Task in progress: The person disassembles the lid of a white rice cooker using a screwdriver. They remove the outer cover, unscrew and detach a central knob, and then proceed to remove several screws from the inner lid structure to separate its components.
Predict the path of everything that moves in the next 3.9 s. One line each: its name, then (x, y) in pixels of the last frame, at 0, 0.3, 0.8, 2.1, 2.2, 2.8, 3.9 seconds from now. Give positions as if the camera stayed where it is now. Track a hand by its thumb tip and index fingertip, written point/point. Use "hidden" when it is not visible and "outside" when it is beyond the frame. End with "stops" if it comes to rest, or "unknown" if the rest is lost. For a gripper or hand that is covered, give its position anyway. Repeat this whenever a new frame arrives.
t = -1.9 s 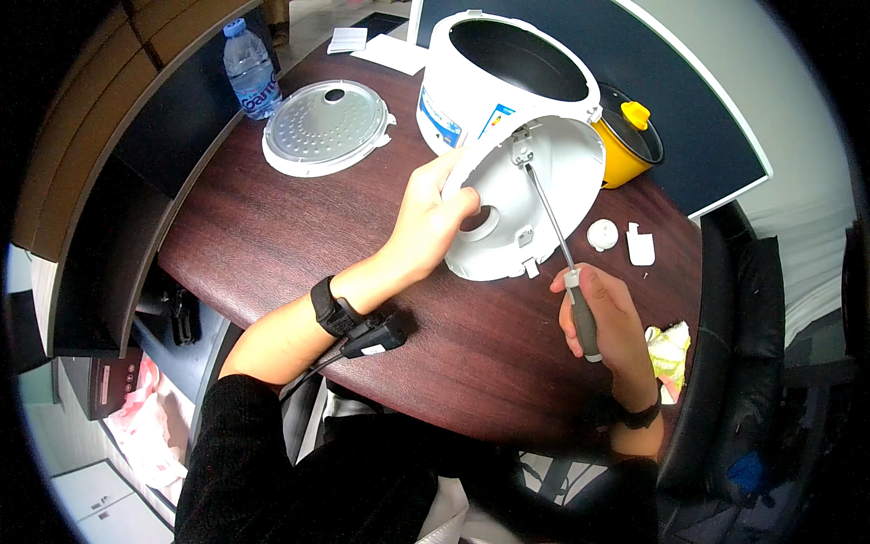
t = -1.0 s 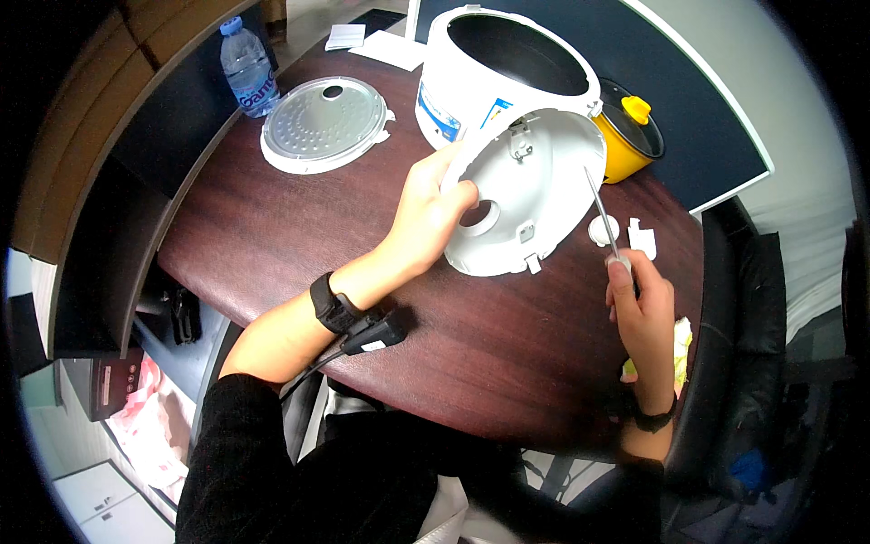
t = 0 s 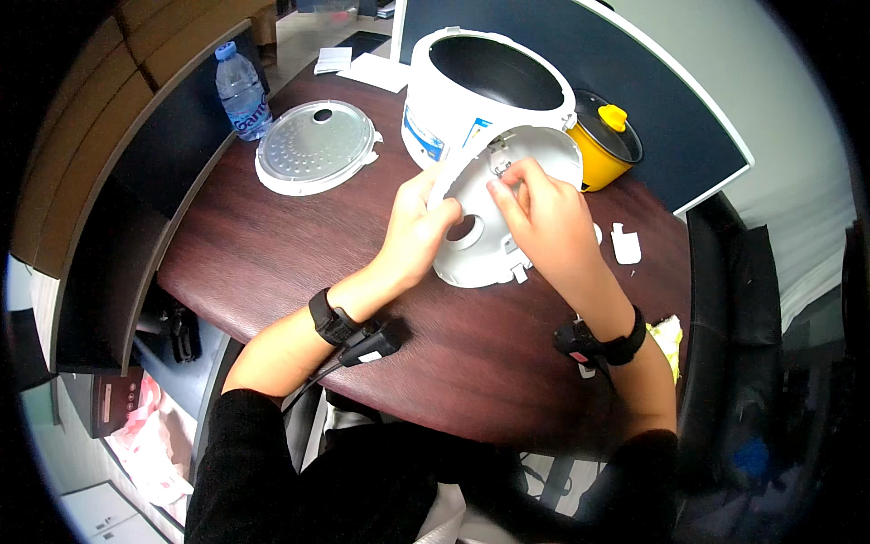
white plastic rice cooker lid: (498, 207) (496, 208) (509, 205) (502, 202) (503, 203) (517, 215) (515, 208)
gray-handled screwdriver: (583, 364) (583, 364) (583, 364) (604, 318) (611, 321) (643, 242) (565, 295)
small metal screw: (502, 170) (500, 165) (616, 264) (602, 272) stops
left hand: (457, 208)/(477, 178) (455, 211)/(477, 176) (453, 206)/(465, 169) (433, 205)/(449, 182) (435, 205)/(451, 180) (451, 216)/(472, 176) (462, 210)/(481, 178)
right hand: (499, 191)/(517, 189) (499, 177)/(514, 178) (616, 263)/(626, 273) (572, 344)/(587, 339) (581, 343)/(590, 339) (592, 227)/(592, 226) (537, 315)/(524, 302)

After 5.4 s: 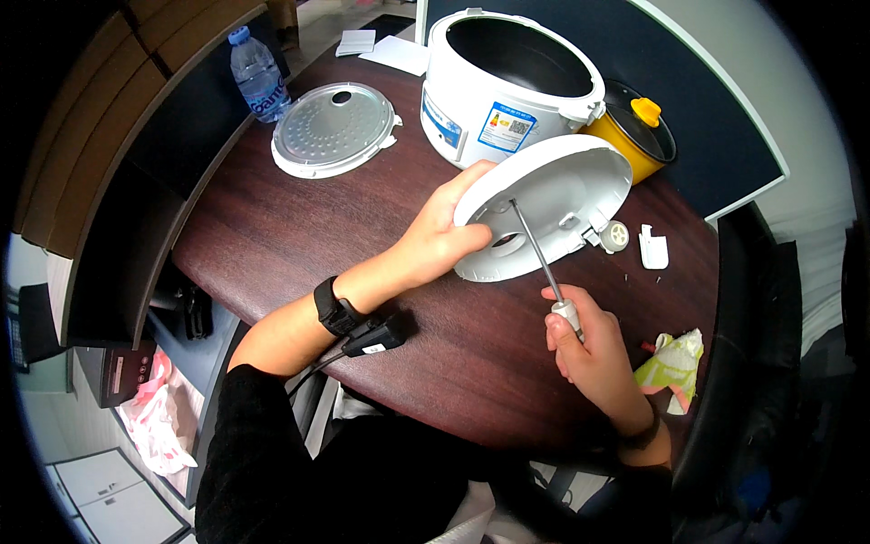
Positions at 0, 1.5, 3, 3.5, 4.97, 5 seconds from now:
white plastic rice cooker lid: (542, 205) (525, 189) (520, 182) (521, 178) stops
gray-handled screwdriver: (561, 305) (543, 280) (559, 272) (539, 287) (558, 268) (550, 278)
left hand: (487, 234)/(516, 185) (474, 199)/(497, 157) (461, 201)/(485, 152) (460, 200)/(484, 152) (453, 200)/(476, 146) (455, 201)/(477, 146)
right hand: (547, 320)/(547, 301) (544, 281)/(533, 303) (552, 286)/(562, 285) (557, 281)/(517, 304) (549, 283)/(554, 275) (549, 284)/(545, 286)

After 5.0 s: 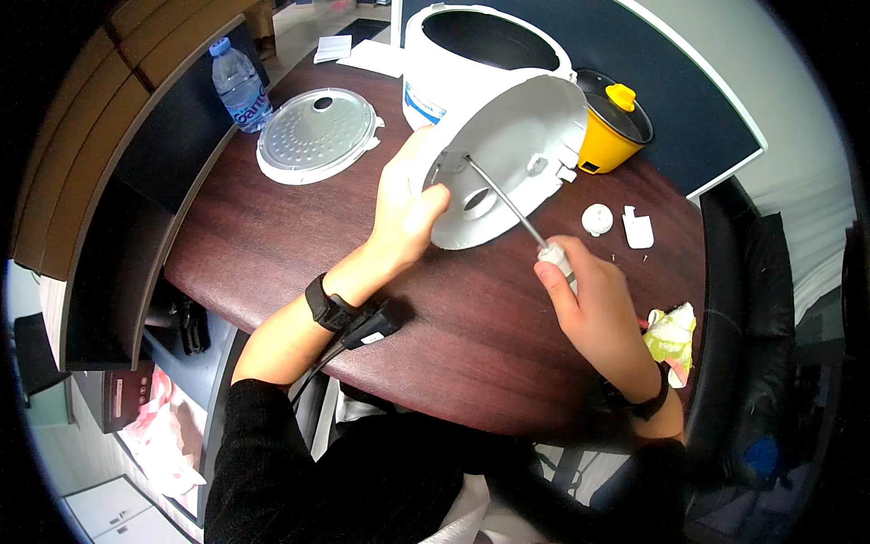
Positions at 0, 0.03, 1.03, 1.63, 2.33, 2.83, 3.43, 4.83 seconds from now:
gray-handled screwdriver: (548, 250) (541, 260) (536, 275) (539, 274) (543, 273) (566, 249) (567, 254) (532, 265)
left hand: (443, 191)/(461, 139) (445, 192)/(462, 140) (449, 198)/(465, 145) (450, 198)/(467, 145) (451, 202)/(464, 145) (448, 200)/(463, 147) (455, 208)/(473, 152) (443, 196)/(460, 142)
right hand: (541, 264)/(545, 257) (541, 266)/(536, 268) (551, 269)/(517, 299) (552, 268)/(526, 299) (549, 274)/(532, 297) (554, 264)/(571, 252) (559, 268)/(563, 271) (543, 261)/(525, 293)

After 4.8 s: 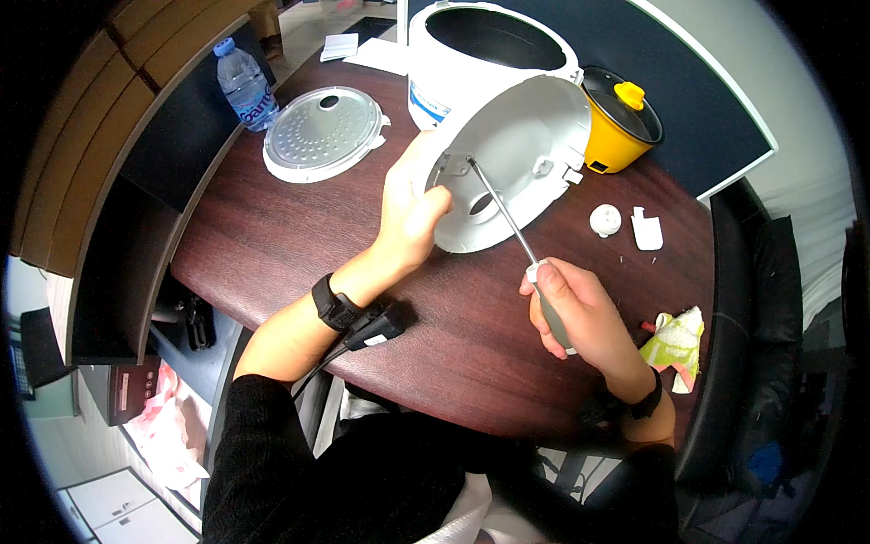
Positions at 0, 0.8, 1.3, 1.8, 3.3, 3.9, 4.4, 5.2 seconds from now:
gray-handled screwdriver: (536, 267) (549, 271) (531, 269) (570, 247) (597, 257) (572, 315) (582, 324) (582, 324)
left hand: (445, 196)/(462, 141) (444, 191)/(462, 140) (445, 197)/(465, 141) (446, 197)/(464, 139) (444, 193)/(463, 140) (437, 179)/(453, 133) (445, 187)/(459, 140) (446, 193)/(461, 146)
right hand: (546, 262)/(528, 295) (551, 274)/(539, 296) (542, 266)/(522, 298) (562, 260)/(574, 249) (589, 268)/(601, 276) (573, 317)/(593, 316) (465, 164)/(485, 169) (480, 184)/(489, 174)

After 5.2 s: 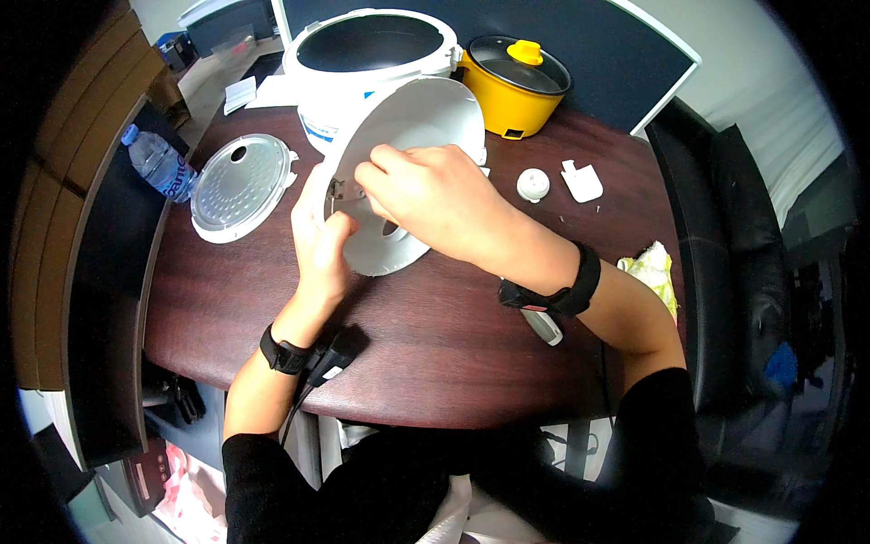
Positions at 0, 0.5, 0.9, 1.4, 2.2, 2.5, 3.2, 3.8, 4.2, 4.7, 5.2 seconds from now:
white plastic rice cooker lid: (402, 170) (389, 171) (395, 172) (400, 171) (422, 173) (433, 169) (416, 158) (448, 237) (439, 213) (438, 233) (422, 275)
small metal screw: (362, 190) (505, 208) (566, 220) (561, 214) hidden hidden hidden hidden hidden hidden (561, 218)
left hand: (346, 216)/(352, 165) (332, 210)/(338, 167) (338, 208)/(343, 158) (335, 212)/(340, 172) (337, 204)/(355, 187) (350, 208)/(364, 183) (324, 195)/(346, 172) (292, 206)/(388, 202) (320, 212)/(388, 188) (318, 220)/(381, 208) (359, 220)/(385, 198)
right hand: (378, 195)/(382, 184) (477, 183)/(484, 185) (568, 222)/(575, 233) (560, 208)/(569, 217) (524, 160)/(510, 160) (548, 145)/(525, 148) (519, 166)/(506, 159) (535, 170)/(522, 170) (527, 164)/(516, 154) (518, 175)/(501, 179) (476, 216)/(471, 210)

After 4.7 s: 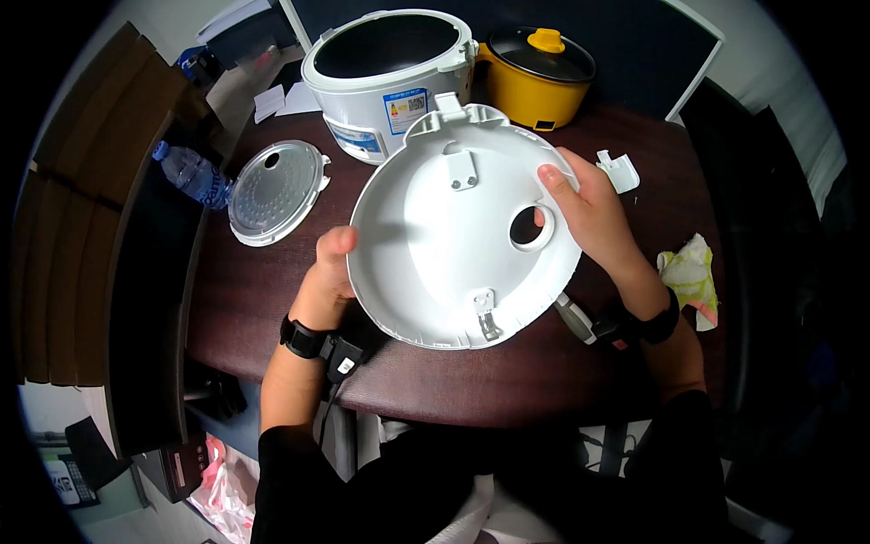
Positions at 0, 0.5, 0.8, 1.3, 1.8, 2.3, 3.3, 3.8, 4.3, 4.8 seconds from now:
white plastic rice cooker lid: (465, 231) (453, 273) (435, 253) (422, 239) (412, 224) (413, 222) (413, 215) (409, 214) (401, 205) (404, 204)
gray-handled screwdriver: (563, 302) (563, 302) (563, 302) (607, 275) (499, 276) (486, 288) (481, 295) (494, 265) (475, 283) (487, 269)
left hand: (341, 224)/(409, 208) (385, 221)/(412, 198) (367, 209)/(384, 200) (363, 207)/(386, 187) (352, 218)/(374, 194) (354, 222)/(374, 186) (349, 232)/(367, 193) (344, 230)/(364, 191) (342, 230)/(352, 179) (340, 233)/(352, 182)
right hand: (543, 168)/(528, 173) (505, 212)/(501, 206) (557, 291)/(572, 260) (604, 299)/(598, 289) (504, 295)/(496, 292) (495, 292)/(473, 302) (488, 298)/(464, 311) (492, 275)/(493, 266) (486, 276)/(458, 301) (483, 273)/(481, 278)

